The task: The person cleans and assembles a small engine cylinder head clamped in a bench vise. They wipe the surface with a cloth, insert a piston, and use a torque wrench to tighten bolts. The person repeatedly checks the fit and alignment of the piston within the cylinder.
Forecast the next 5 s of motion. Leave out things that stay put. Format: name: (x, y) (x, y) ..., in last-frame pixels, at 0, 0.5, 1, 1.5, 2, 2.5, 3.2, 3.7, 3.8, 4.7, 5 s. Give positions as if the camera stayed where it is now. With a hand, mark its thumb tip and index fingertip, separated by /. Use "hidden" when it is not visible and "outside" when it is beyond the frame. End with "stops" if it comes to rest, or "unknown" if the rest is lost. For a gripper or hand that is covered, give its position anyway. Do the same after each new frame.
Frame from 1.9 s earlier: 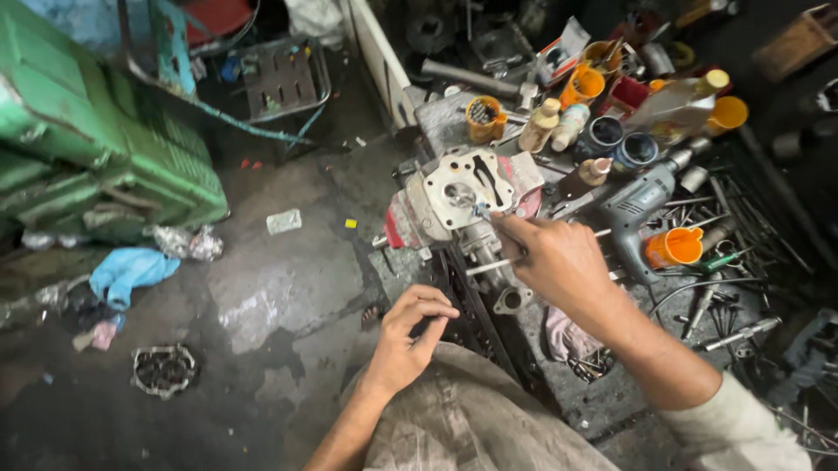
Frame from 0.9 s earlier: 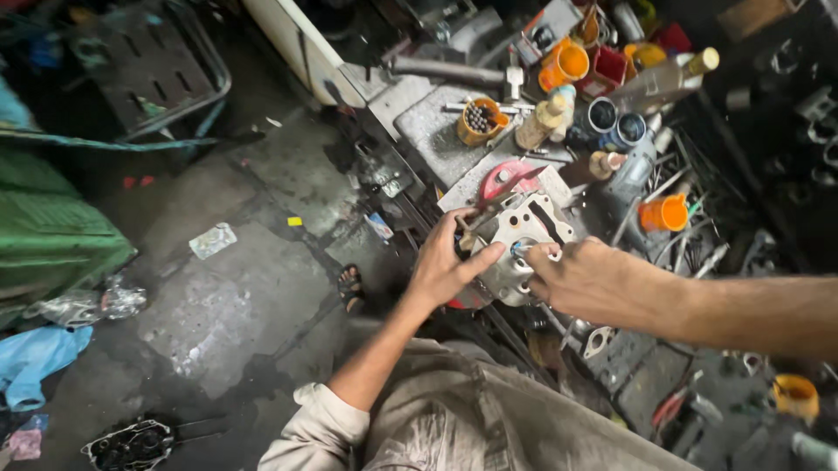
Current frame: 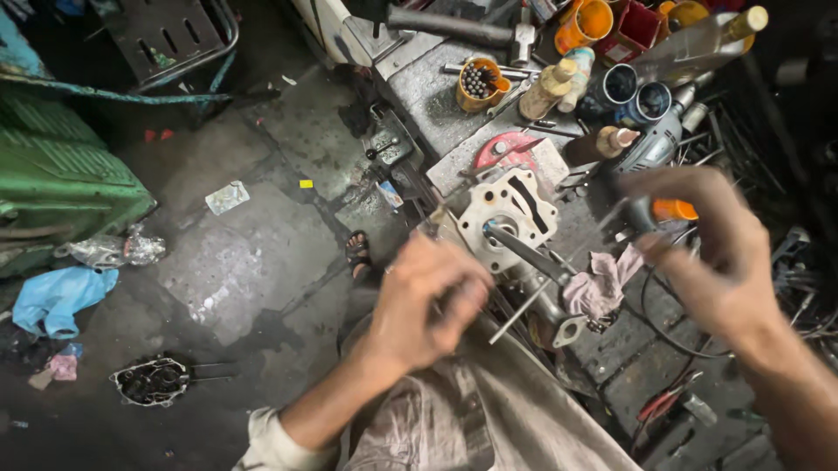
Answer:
metal T-handle tool: (557, 271) (548, 276) (538, 306) (587, 299) (546, 291) (559, 323) (554, 281) (562, 320) (561, 319) (543, 311) (569, 333)
left hand: (484, 282)/(475, 266) (513, 332)/(505, 328) (492, 371)/(486, 304) (676, 236)/(651, 216) (513, 369)/(463, 376) (546, 297)/(575, 220) (518, 362)/(471, 364) (489, 359)/(499, 258) (588, 239)/(601, 153) (507, 385)/(491, 312) (539, 316)/(551, 232)
right hand: (634, 248)/(620, 195) (562, 277)/(519, 226) (573, 310)/(549, 242) (564, 277)/(538, 267) (552, 282)/(526, 230) (538, 310)/(550, 282) (581, 286)/(561, 233) (564, 319)/(562, 285) (552, 301)/(548, 290) (561, 312)/(541, 239) (540, 315)/(554, 270)

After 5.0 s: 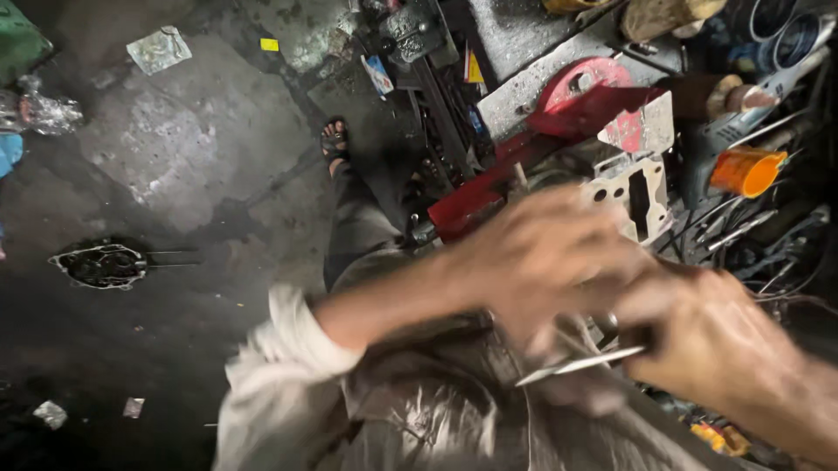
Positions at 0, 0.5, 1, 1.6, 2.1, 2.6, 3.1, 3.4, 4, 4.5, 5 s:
metal T-handle tool: (625, 343) (654, 299) (602, 313) (652, 292) (620, 297) (656, 295) (699, 293) (618, 300) (654, 314) (649, 309) (620, 334)
left hand: (636, 367)/(683, 266) outside/(686, 211) (548, 388)/(545, 317) (820, 231)/(716, 205) (552, 377)/(515, 349) (731, 298)/(803, 207) (743, 311)/(601, 272) (557, 383)/(530, 343) (793, 237)/(757, 202) (628, 363)/(538, 347) (561, 404)/(582, 298)
right hand: (598, 321)/(614, 258) (753, 311)/(786, 250) (642, 295)/(617, 224) (688, 293)/(634, 257) (661, 297)/(627, 245) (629, 319)/(605, 281) (787, 320)/outside (639, 304)/(637, 245) (647, 275)/(599, 279) (717, 337)/(749, 264) (634, 356)/(609, 296)

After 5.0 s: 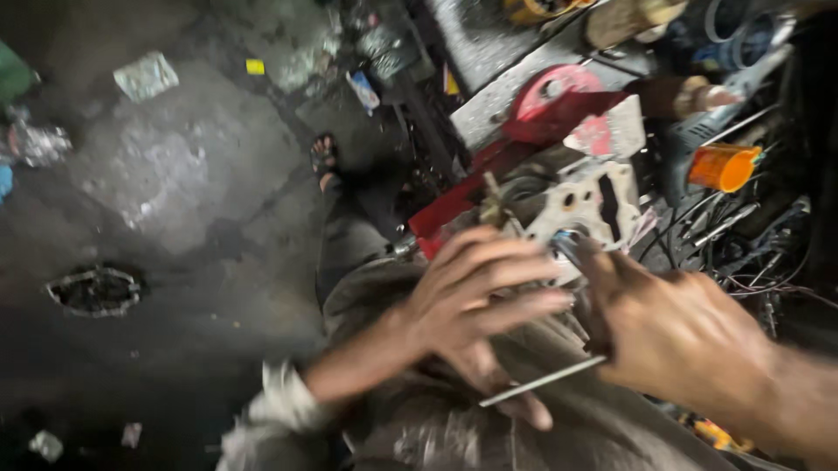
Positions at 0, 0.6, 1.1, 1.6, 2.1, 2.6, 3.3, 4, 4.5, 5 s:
metal T-handle tool: (600, 334) (623, 295) (575, 320) (634, 308) (598, 298) (635, 332) (603, 302) (641, 313) (618, 295) (597, 331)
left hand: (538, 407)/(548, 298) (791, 249)/(647, 208) (532, 385)/(521, 308) (754, 240)/(698, 210) (544, 381)/(494, 369) (661, 314)/(706, 238) (544, 381)/(492, 372) (768, 232)/(712, 212) (614, 358)/(534, 340) (546, 412)/(566, 307)
right hand: (614, 355)/(588, 296) (729, 307)/(720, 251) (598, 321)/(587, 239) (649, 297)/(603, 262) (629, 307)/(611, 247) (610, 324)/(590, 278) (639, 311)/(620, 244) (628, 293)/(593, 264) (719, 331)/(726, 257) (626, 308)/(610, 276)

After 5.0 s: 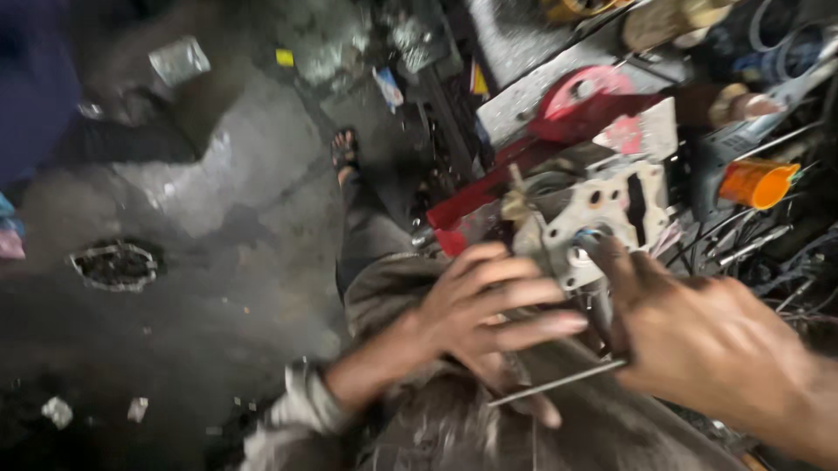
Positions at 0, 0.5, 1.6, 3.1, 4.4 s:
metal T-handle tool: (613, 340) (646, 287) (641, 211) (599, 301) (585, 317)
left hand: (555, 417)/(585, 309) (731, 271)/(687, 246) (401, 214)/(394, 204) (568, 362)/(569, 341) (560, 410)/(545, 325)
right hand: (646, 318)/(631, 285) (634, 295)/(615, 295) (627, 227)/(645, 199) (636, 286)/(620, 221) (630, 303)/(622, 242)

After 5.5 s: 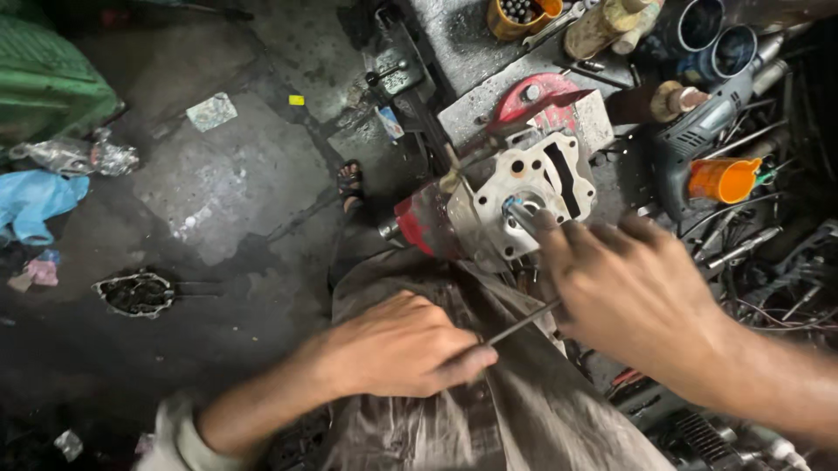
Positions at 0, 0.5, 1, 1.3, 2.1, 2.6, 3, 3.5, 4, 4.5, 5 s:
metal T-handle tool: (553, 281) (581, 275) (567, 276) (525, 287) (606, 275) (655, 220) (604, 178) stops
pink cloth rag: (619, 251) (619, 251) (619, 251) (619, 251) (619, 251) (619, 251) (619, 251) (721, 333) (477, 196) (518, 215) (521, 224)
left hand: (505, 357)/(473, 333) (674, 205)/(671, 184) (565, 319)/(503, 291) (486, 358)/(481, 291) (723, 163)/(713, 145) (330, 159)/(324, 147) (368, 201)/(361, 187) (370, 175)/(361, 159) (381, 155)/(377, 138) (312, 123)/(311, 112) (340, 117)/(340, 105)
right hand: (576, 277)/(560, 210) (580, 271)/(571, 249) (622, 294)/(627, 212) (576, 294)/(568, 211) (669, 297)/(606, 275) (610, 257)/(602, 258) (585, 225)/(628, 203) (691, 325)/(707, 302) (523, 258)/(521, 199) (527, 280)/(521, 227) (515, 261)/(513, 218)

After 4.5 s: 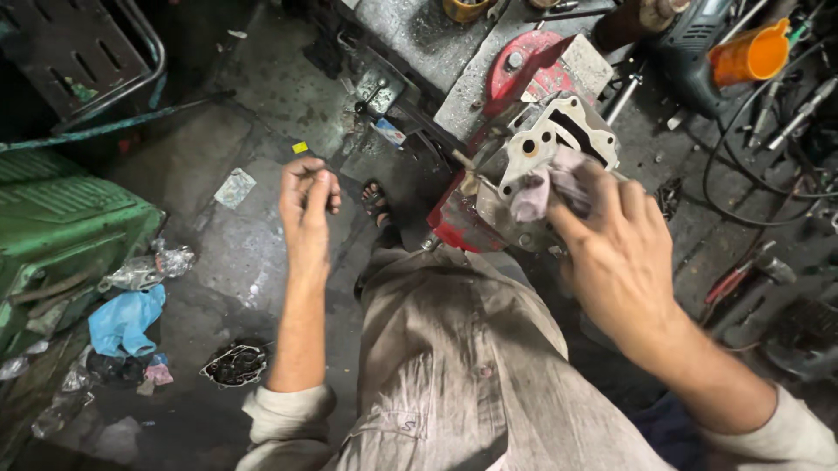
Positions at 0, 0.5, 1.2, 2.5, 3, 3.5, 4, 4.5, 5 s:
pink cloth rag: (547, 187) (555, 193) (662, 204) (707, 151) stops
small engine valve: hidden hidden hidden hidden (627, 159) (531, 169) (517, 173) stops
left hand: (325, 174)/(320, 165) (347, 160)/(343, 149) (353, 238)/(342, 227) (377, 225)/(357, 210) (453, 153)/(430, 123) (465, 145)/(446, 119) (473, 151)/(449, 111) (473, 149)/(445, 103) (471, 146)/(443, 102)
right hand: (579, 243)/(554, 197) (561, 230)/(543, 190) (652, 215)/(645, 180) (599, 83)/(620, 73) (628, 163)/(669, 127) (533, 162)/(561, 172) (520, 216)/(520, 181) (532, 215)/(519, 181) (532, 209)/(518, 178)

